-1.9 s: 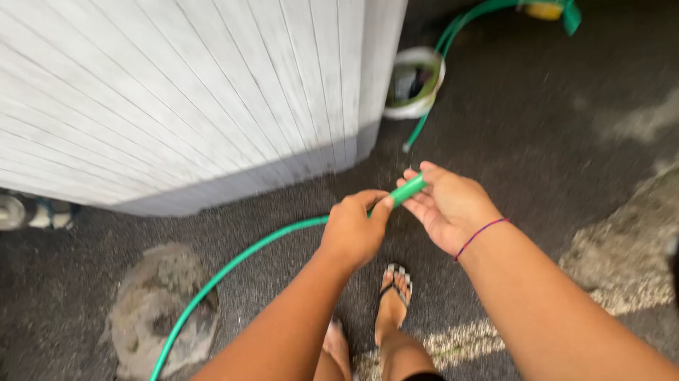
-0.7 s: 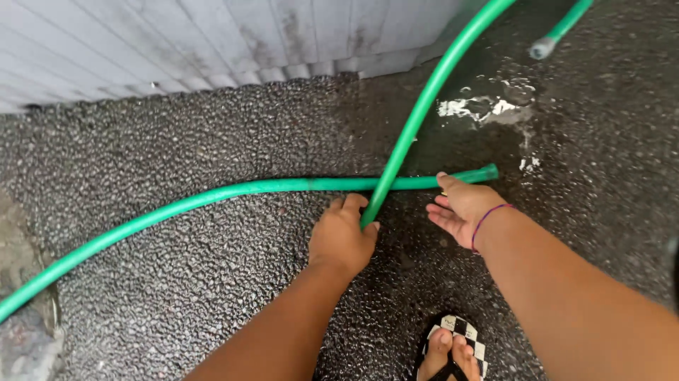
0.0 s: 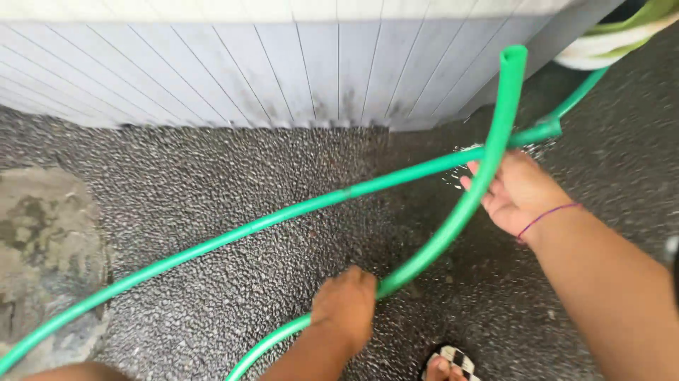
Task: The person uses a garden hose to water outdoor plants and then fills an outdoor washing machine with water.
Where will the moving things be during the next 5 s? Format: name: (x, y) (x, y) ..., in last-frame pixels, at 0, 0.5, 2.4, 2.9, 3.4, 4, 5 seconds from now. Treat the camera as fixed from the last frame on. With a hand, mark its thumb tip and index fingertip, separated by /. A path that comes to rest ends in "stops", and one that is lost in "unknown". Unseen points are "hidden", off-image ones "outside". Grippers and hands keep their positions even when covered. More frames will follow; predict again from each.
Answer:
right hand: (489, 147)/(488, 150) outside unknown

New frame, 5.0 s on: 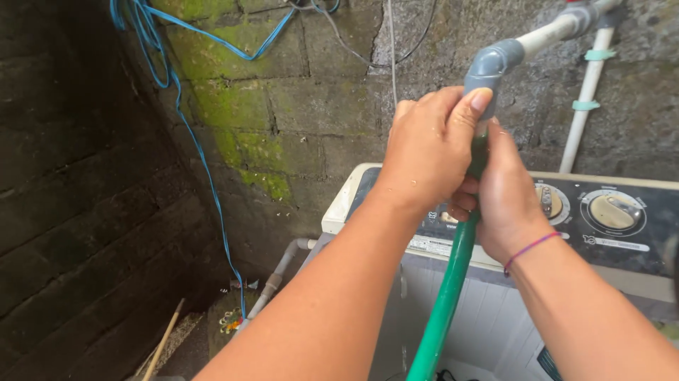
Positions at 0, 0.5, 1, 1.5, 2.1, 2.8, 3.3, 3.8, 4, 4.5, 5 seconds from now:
long green garden hose: (451, 286) (443, 289) (432, 273) (431, 277) (431, 271) (439, 266) (439, 285) (410, 331) (418, 312) (472, 259) (468, 271)
left hand: (485, 92)/(471, 101) (505, 41)/(502, 103) (485, 55)/(480, 123) (511, 54)/(509, 62) (499, 51)/(505, 92) (493, 65)/(502, 109) (414, 172)/(436, 193) (458, 189)/(464, 204) (452, 173)/(454, 181) (449, 175)/(448, 167) outside
right hand: (493, 121)/(462, 159) (439, 143)/(443, 153) (426, 146)/(442, 169) (439, 134)/(440, 154) (430, 155)/(435, 168) (426, 150)/(446, 169) (460, 245)/(426, 257) outside (398, 344)/outside (455, 275)/(488, 314) (451, 276)/(467, 309)

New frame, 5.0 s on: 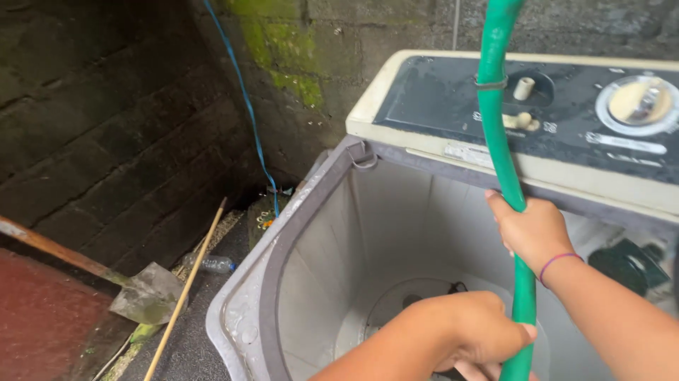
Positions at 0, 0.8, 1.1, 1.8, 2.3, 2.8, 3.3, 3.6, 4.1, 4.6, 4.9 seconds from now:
long green garden hose: (511, 190) (477, 247) (478, 249) (494, 252) (520, 268) (489, 296) (495, 283) (499, 152) outside stops
left hand: (538, 332)/(516, 362) (498, 293)/(492, 307) (493, 288)/(486, 311) (484, 331)/(459, 362) (544, 290)/(484, 263) (573, 315)/(554, 345) (525, 329)/(516, 360) outside/(635, 335) unknown
right hand: (489, 196)/(501, 231) (495, 327)/(450, 361) (450, 346)/(443, 372) unknown

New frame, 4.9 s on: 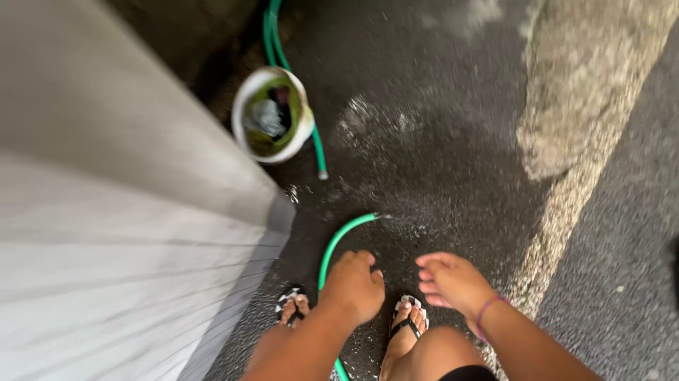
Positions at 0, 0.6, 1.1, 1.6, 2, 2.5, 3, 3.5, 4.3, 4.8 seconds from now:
long green garden hose: (329, 252) (365, 219) (372, 221) (377, 262) (416, 334) outside outside hidden hidden hidden
left hand: (376, 272)/(369, 260) (357, 232)/(345, 218) (367, 227)/(357, 219) (388, 218)/(376, 224) (437, 183)/(435, 202) outside outside unknown
right hand: (430, 261)/(418, 264) (383, 213)/(383, 214) (380, 216)/(383, 215) (416, 206)/(399, 215) (436, 226)/(423, 244) outside outside unknown

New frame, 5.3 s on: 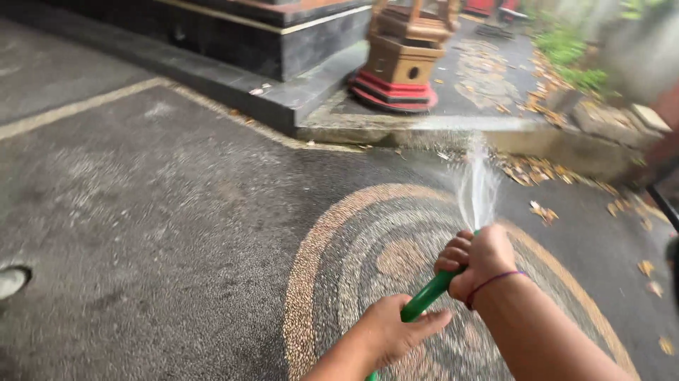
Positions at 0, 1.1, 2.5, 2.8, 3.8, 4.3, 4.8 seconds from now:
long green garden hose: (426, 296) (264, 239) hidden hidden hidden hidden hidden
left hand: (437, 306)/(420, 326) (281, 252)/(273, 267) outside unknown
right hand: (476, 231)/(472, 238) (221, 206)/(225, 204) unknown

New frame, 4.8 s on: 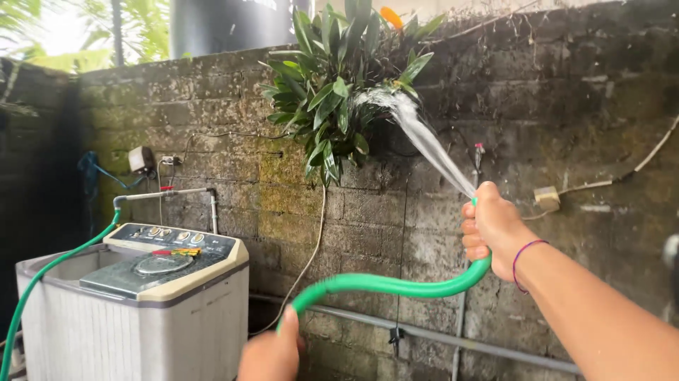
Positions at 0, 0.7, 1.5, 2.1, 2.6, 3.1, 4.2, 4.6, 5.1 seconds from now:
long green garden hose: (393, 286) (447, 207) (456, 210) (481, 224) (616, 216) outside outside outside outside
right hand: (475, 194)/(474, 214) (545, 166)/(553, 174) (556, 174)/(568, 178) (575, 188)/(591, 197) (661, 170)/outside outside outside outside outside

